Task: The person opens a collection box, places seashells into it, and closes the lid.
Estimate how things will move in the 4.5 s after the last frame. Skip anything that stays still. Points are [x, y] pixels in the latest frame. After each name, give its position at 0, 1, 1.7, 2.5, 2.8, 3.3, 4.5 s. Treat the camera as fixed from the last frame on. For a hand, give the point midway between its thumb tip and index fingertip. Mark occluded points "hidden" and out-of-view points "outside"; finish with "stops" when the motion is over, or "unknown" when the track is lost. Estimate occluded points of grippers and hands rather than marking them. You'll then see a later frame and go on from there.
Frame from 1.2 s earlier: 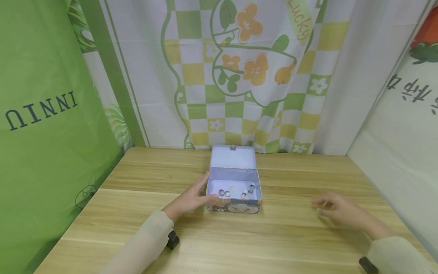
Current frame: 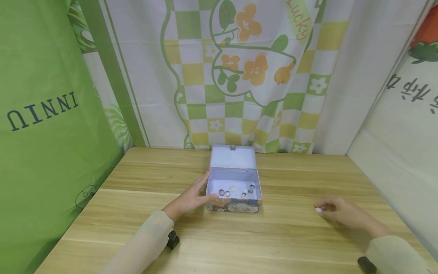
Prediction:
small white seashell: [319, 209] [300, 193] [271, 181] [246, 178] [242, 179] hidden hidden
right hand: [319, 209] [301, 192] [273, 181] [249, 179] [247, 180] [245, 182] [256, 169]

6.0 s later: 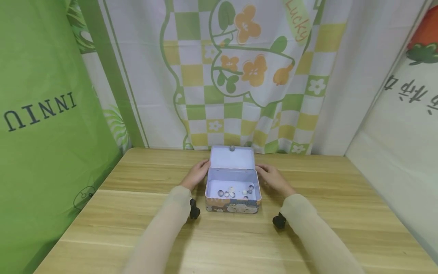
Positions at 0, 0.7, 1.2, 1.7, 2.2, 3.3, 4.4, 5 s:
left hand: [214, 160] [214, 160] [214, 158] [215, 157] [214, 157] [213, 148] [213, 154] [212, 160]
right hand: [259, 165] [259, 165] [260, 164] [260, 163] [260, 163] [261, 166] [256, 174] [241, 173]

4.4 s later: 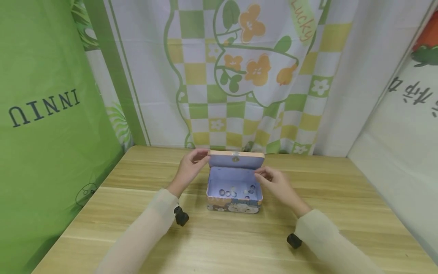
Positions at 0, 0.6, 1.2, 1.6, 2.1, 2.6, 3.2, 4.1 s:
left hand: [215, 154] [214, 159] [214, 166] [215, 172] [216, 184] [216, 189] stops
right hand: [258, 174] [243, 173] [240, 182] [240, 189] [239, 202] [239, 209] [239, 213] [236, 211]

